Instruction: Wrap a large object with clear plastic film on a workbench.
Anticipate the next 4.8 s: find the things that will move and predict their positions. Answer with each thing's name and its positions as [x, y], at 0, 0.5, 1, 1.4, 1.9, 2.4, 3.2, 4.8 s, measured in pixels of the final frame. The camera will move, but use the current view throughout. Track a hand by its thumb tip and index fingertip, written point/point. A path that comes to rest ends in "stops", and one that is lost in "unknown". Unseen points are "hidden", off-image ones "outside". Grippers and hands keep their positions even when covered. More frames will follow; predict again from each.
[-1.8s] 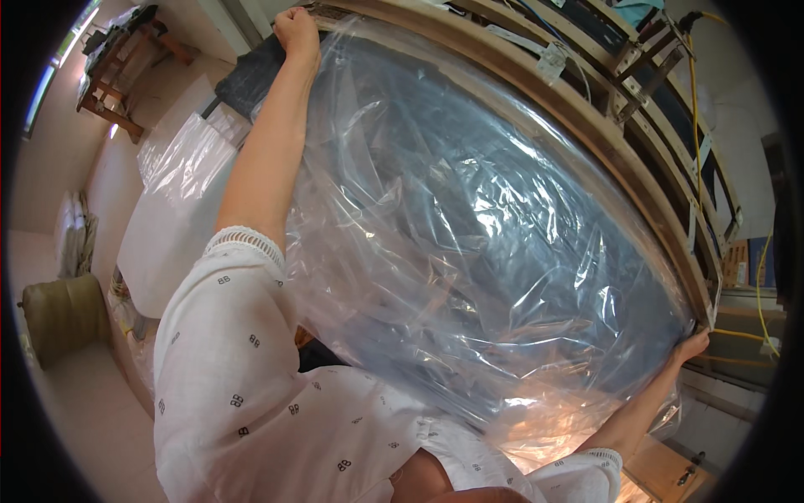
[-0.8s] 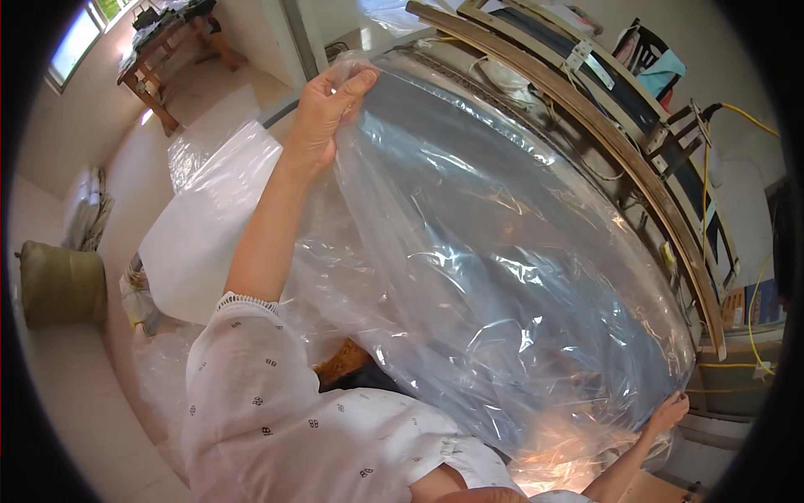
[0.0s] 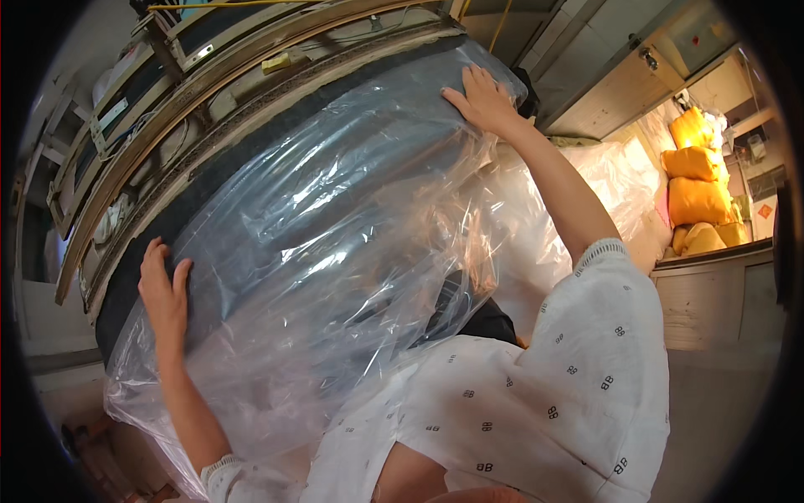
clear plastic sheet: [320, 245] [326, 257] [342, 266] [286, 252] [279, 234] [275, 234] [288, 265] [310, 256]
left hand: [173, 261]/[166, 249] [137, 388]/[130, 387] [184, 415]/[181, 413] [108, 286]/[110, 285] [105, 256]/[104, 270] [99, 275]/[102, 281] [400, 347]/[393, 320] [82, 305]/[77, 306]
right hand: [450, 93]/[467, 71] [423, 107]/[418, 86] [412, 64]/[414, 64] [383, 42]/[387, 39] [383, 37]/[401, 27] [396, 18]/[410, 24] [380, 75]/[386, 75] [571, 149]/[572, 147]

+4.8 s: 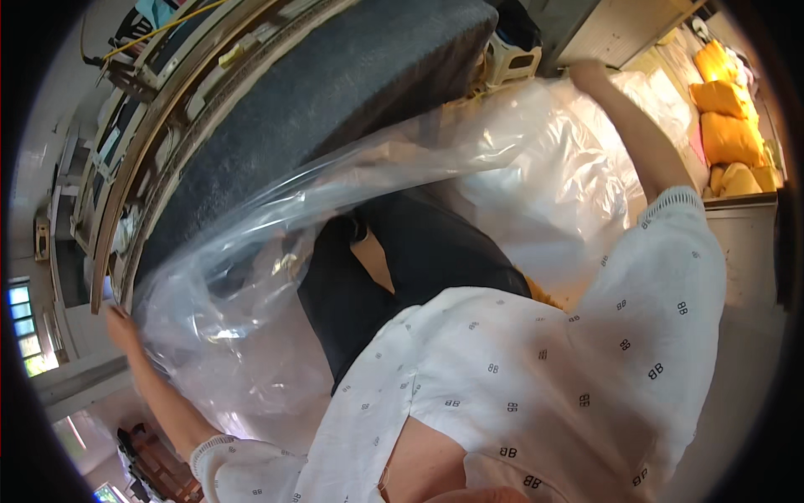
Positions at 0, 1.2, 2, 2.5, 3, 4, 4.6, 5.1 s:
clear plastic sheet: [289, 220] [298, 159] [320, 131] [297, 104] stops
clear plastic sheet: hidden hidden [547, 184] [614, 188] [566, 134] [244, 351] [234, 336] [230, 330]
left hand: [115, 305]/[111, 307] [219, 189]/[215, 166] [213, 161]/[213, 144] [521, 199]/[510, 124] [415, 191]/[397, 174] [178, 359]/[159, 349] [125, 263]/[127, 258] [139, 352]/[137, 353]
right hand: [577, 78]/[578, 77] [529, 33]/[528, 39] [585, 186]/[582, 189] [570, 159]/[570, 138] [637, 74]/[637, 49] [228, 263]/[209, 262] [188, 242]/[163, 224] [257, 132]/[281, 132]

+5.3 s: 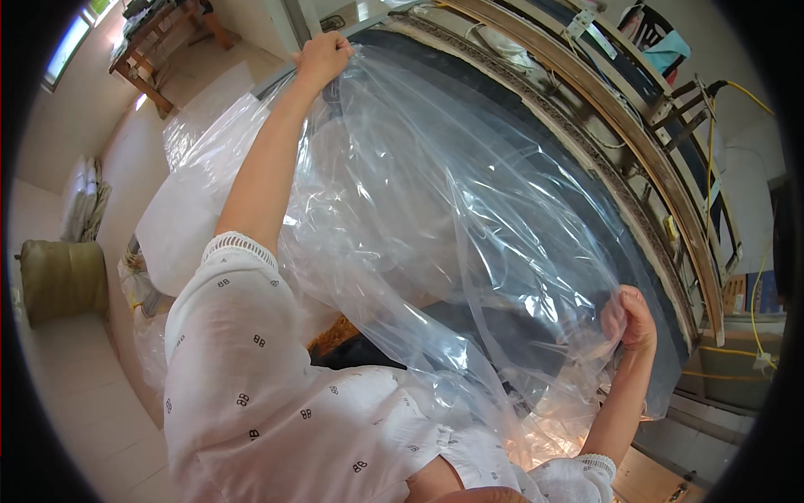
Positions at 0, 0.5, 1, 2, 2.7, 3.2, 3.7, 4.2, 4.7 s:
clear plastic sheet: [433, 239] [433, 237] [447, 309] [514, 316] [546, 314] [515, 262] [523, 249] [528, 267] [531, 310]
left hand: [348, 51]/[341, 50] [363, 43]/[362, 43] [343, 38]/[339, 25] [246, 3]/[240, 7] outside [451, 33]/[445, 32] [438, 31]/[426, 28] [423, 15]/[406, 16] [288, 10]/[279, 3]
right hand: [627, 294]/[624, 314] [611, 287]/[612, 305] [549, 432]/[554, 427] [634, 363]/[654, 345] [743, 353]/[744, 346] [693, 342]/[693, 342] [697, 340]/[695, 348] [699, 348]/[693, 350] [646, 371]/[664, 366]

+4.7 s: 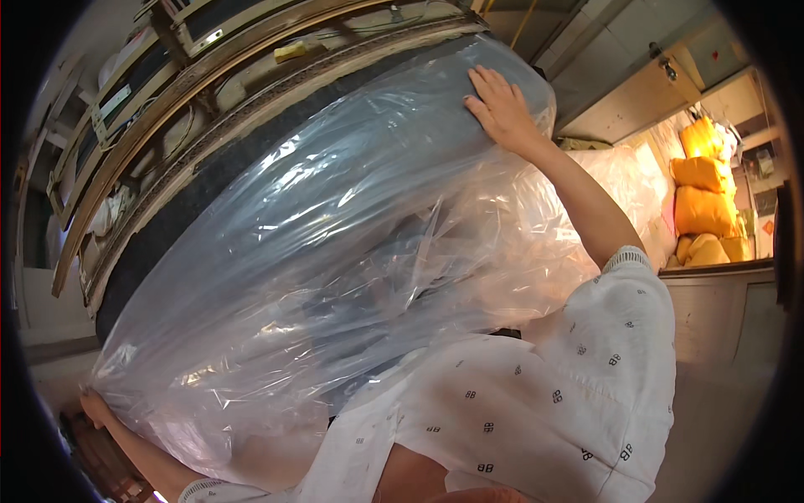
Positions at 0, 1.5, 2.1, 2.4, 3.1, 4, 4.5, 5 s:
clear plastic sheet: [339, 251] [355, 277] [309, 253] [305, 244] [304, 246] [286, 282] [253, 331] [334, 255]
left hand: [86, 379]/[81, 383] [170, 434]/[169, 430] [107, 250]/[107, 247] [110, 244]/[111, 254] [117, 253]/[113, 258] [153, 363]/[118, 371] [187, 472]/[177, 459] [442, 452]/[476, 437]
right hand: [471, 104]/[477, 74] [425, 42]/[424, 43] [430, 26]/[433, 28] [432, 25]/[439, 26] [434, 21]/[446, 32] [422, 112]/[403, 87] [318, 372]/[293, 354] outside

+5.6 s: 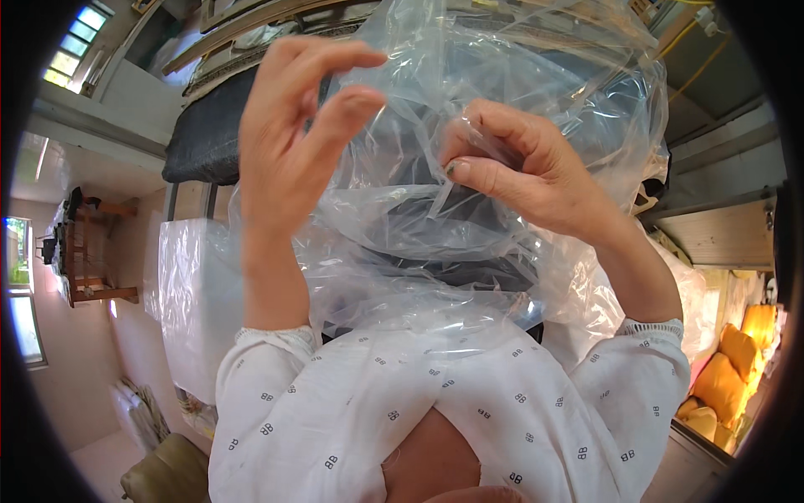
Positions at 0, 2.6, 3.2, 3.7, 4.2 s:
clear plastic sheet: [465, 189] [533, 151] [426, 199] [386, 195] [377, 183]
left hand: [373, 94]/[367, 73] [161, 163]/[159, 168] [192, 97]/[185, 104] [176, 115]/[177, 119] [185, 107]/[184, 110]

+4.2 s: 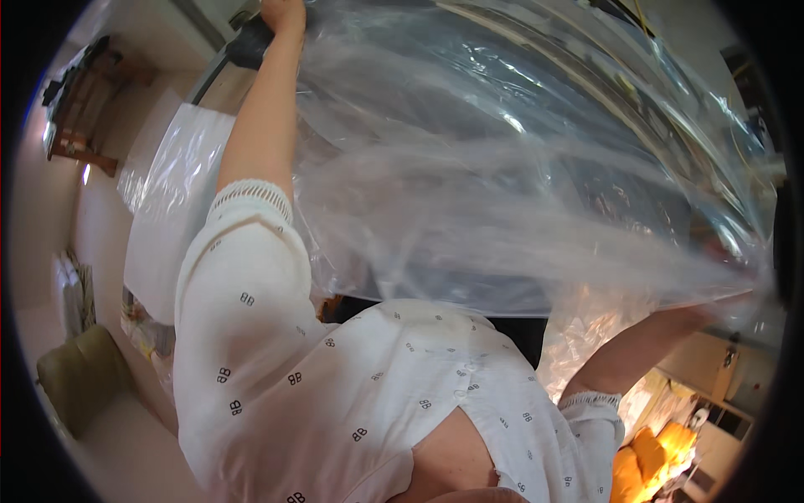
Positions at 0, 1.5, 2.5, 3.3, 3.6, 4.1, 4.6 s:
clear plastic sheet: [490, 182] [480, 232] [518, 232] [533, 240] [529, 231] [547, 228] [547, 226]
left hand: outside outside/[252, 2] [234, 10]/[229, 12] stops
right hand: [746, 255]/[740, 231] [661, 364]/[683, 362] [650, 263]/[658, 264] [689, 245]/[689, 248] [657, 250]/[675, 240] [710, 255]/[711, 243] [713, 271]/[696, 286]

